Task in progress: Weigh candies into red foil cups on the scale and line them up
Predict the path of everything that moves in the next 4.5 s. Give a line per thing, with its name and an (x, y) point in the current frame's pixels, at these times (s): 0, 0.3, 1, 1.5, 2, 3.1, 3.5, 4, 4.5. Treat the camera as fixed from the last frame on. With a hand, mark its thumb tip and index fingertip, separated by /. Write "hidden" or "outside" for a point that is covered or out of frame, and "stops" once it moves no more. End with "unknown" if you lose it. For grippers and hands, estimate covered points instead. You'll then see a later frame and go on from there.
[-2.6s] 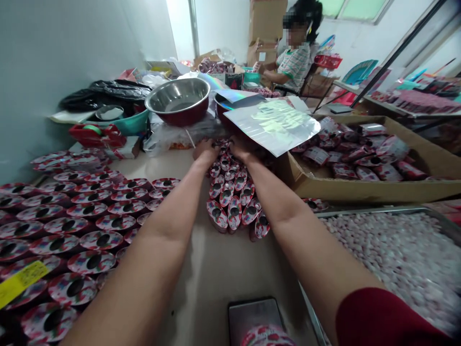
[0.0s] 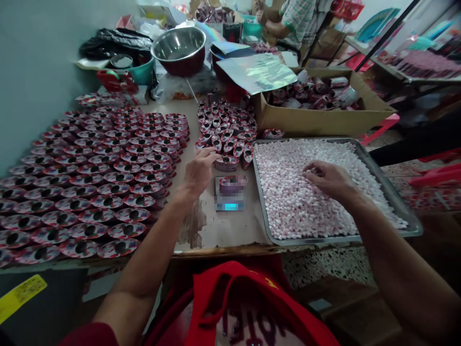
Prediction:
red foil cup: (233, 185) (232, 181) (292, 160) (230, 182) stops
left hand: (206, 164)/(221, 158) (232, 188)/(231, 175) (284, 155)/(292, 155) (238, 186)/(229, 174) (200, 187)/(195, 175) (206, 189)/(205, 178) (207, 190)/(205, 178) (215, 184)/(213, 175) (207, 182)/(206, 177)
right hand: (303, 173)/(303, 175) (297, 168)/(295, 165) (295, 160)/(299, 154) (292, 162)/(298, 161) (255, 165)/(254, 164) (229, 176)/(228, 178) (226, 180)/(224, 181) (246, 158)/(250, 158) (220, 180)/(230, 181)

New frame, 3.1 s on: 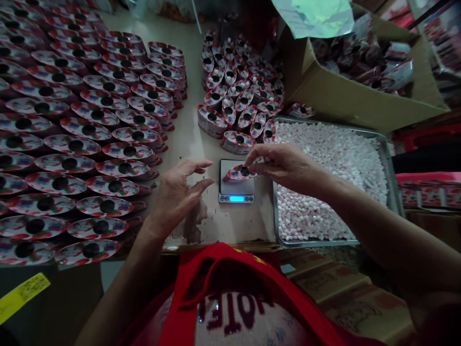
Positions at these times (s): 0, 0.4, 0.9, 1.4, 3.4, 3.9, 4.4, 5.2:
red foil cup: (239, 174) (239, 174) (239, 174) (239, 174) (175, 71) hidden hidden hidden
red foil cup: (237, 142) (237, 142) (237, 142) (237, 142) (237, 142) (237, 142) (242, 179) (246, 185)
red foil cup: (212, 120) (212, 120) (212, 120) (212, 120) (212, 120) (216, 133) (239, 142) (239, 142)
left hand: (213, 180)/(213, 164) (214, 181)/(213, 164) (227, 175)/(225, 162) (217, 172)/(215, 163) (185, 79)/(187, 71) (206, 140)/(212, 142) (240, 192)/(241, 178) (213, 191)/(207, 163)
right hand: (249, 169)/(247, 171) (244, 174)/(240, 173) (280, 148)/(284, 148) (233, 171)/(245, 173) unknown

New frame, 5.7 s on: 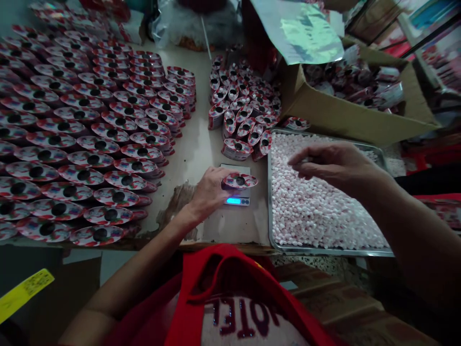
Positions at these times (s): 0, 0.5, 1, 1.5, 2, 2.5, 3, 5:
red foil cup: (238, 182) (253, 176) (319, 165) (245, 173) (240, 179) (240, 179) (242, 177) (159, 213)
red foil cup: (264, 145) (264, 145) (264, 145) (264, 145) (264, 143) (280, 154) (256, 156) (240, 179)
left hand: (235, 191)/(239, 176) (247, 179)/(255, 168) (300, 161)/(320, 156) (249, 181)/(243, 165) (214, 177)/(207, 157) (224, 182)/(223, 164) (235, 187)/(237, 173) (150, 218)/(169, 202)

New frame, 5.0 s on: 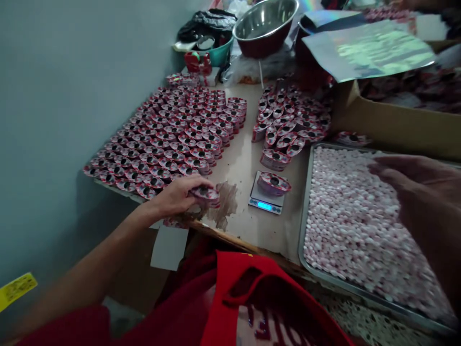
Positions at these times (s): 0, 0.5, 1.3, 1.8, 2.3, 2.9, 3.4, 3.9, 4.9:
red foil cup: (204, 194) (199, 212) (196, 210) stops
red foil cup: (274, 185) (274, 185) (274, 182) (211, 191) (204, 200) stops
red foil cup: (275, 160) (275, 160) (272, 155) (268, 175) (272, 184) (272, 184) (272, 184) (272, 184) (215, 188)
left hand: (198, 196)/(212, 188) (182, 208)/(204, 202) (262, 186)/(274, 171) (219, 196)/(214, 192) (211, 185)/(216, 179) (245, 176)/(252, 167) (258, 190)/(271, 171) (253, 184)/(259, 171) (220, 189)/(224, 187)
right hand: (372, 170)/(362, 160) (302, 153)/(296, 154) (275, 163)/(273, 159) (274, 179)/(277, 183) (325, 202)/(325, 197) (356, 200)/(363, 206) (342, 188)/(349, 195) (279, 171)/(272, 176) (303, 151)/(294, 151)

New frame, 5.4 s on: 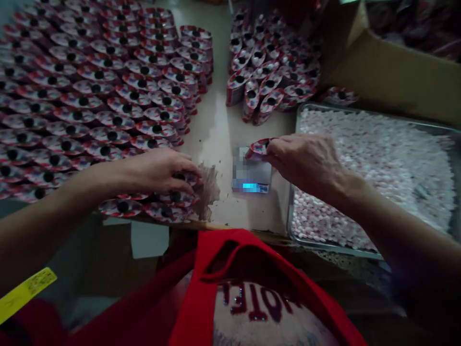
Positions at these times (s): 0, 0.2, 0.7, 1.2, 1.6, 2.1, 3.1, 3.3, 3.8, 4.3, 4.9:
red foil cup: (260, 149) (250, 159) (259, 157) (259, 157) (259, 157) (319, 128) (300, 131) (258, 161) stops
left hand: (194, 189)/(201, 183) (192, 190)/(200, 183) (202, 162)/(206, 151) (246, 166)/(246, 136) (245, 171)/(252, 140) (307, 134)/(326, 121) (304, 148)/(295, 126) (253, 166)/(259, 152) (194, 130)/(195, 110) (223, 131)/(227, 110) (230, 166)/(233, 145)
right hand: (268, 153)/(275, 163) (256, 164)/(263, 173) (332, 149)/(326, 129) (289, 155)/(296, 158) (278, 150)/(278, 151) (380, 126)/(366, 124) (370, 160)/(376, 151) (363, 156)/(366, 150) (305, 138)/(324, 143) (304, 154)/(303, 142) (253, 164)/(251, 155)

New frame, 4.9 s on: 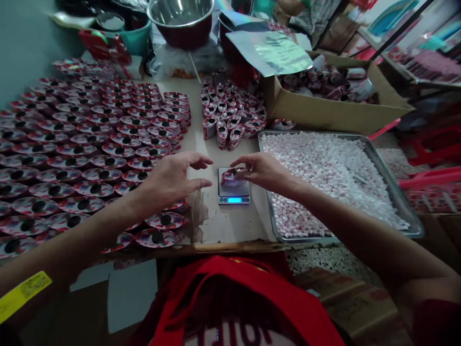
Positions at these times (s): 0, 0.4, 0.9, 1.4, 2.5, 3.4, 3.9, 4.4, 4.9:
red foil cup: (234, 177) (234, 177) (234, 177) (234, 177) (175, 190) hidden hidden hidden (173, 192)
red foil cup: (235, 136) (235, 136) (235, 136) (235, 136) (232, 166) (238, 172) (236, 173) (227, 170) (182, 178)
left hand: (212, 181)/(212, 164) (218, 176)/(219, 162) (221, 177)/(221, 160) (220, 185)/(224, 166) (203, 219)/(207, 192) (225, 170)/(225, 150) (227, 181)/(230, 159) (235, 173)/(231, 168) (185, 181)/(191, 174)
right hand: (231, 177)/(228, 171) (289, 156)/(290, 143) (245, 149)/(250, 160) (230, 160)/(239, 174) (234, 168)/(243, 170) (262, 156)/(265, 156) (242, 158)/(244, 161) (251, 141)/(250, 137) (228, 133)/(226, 140)

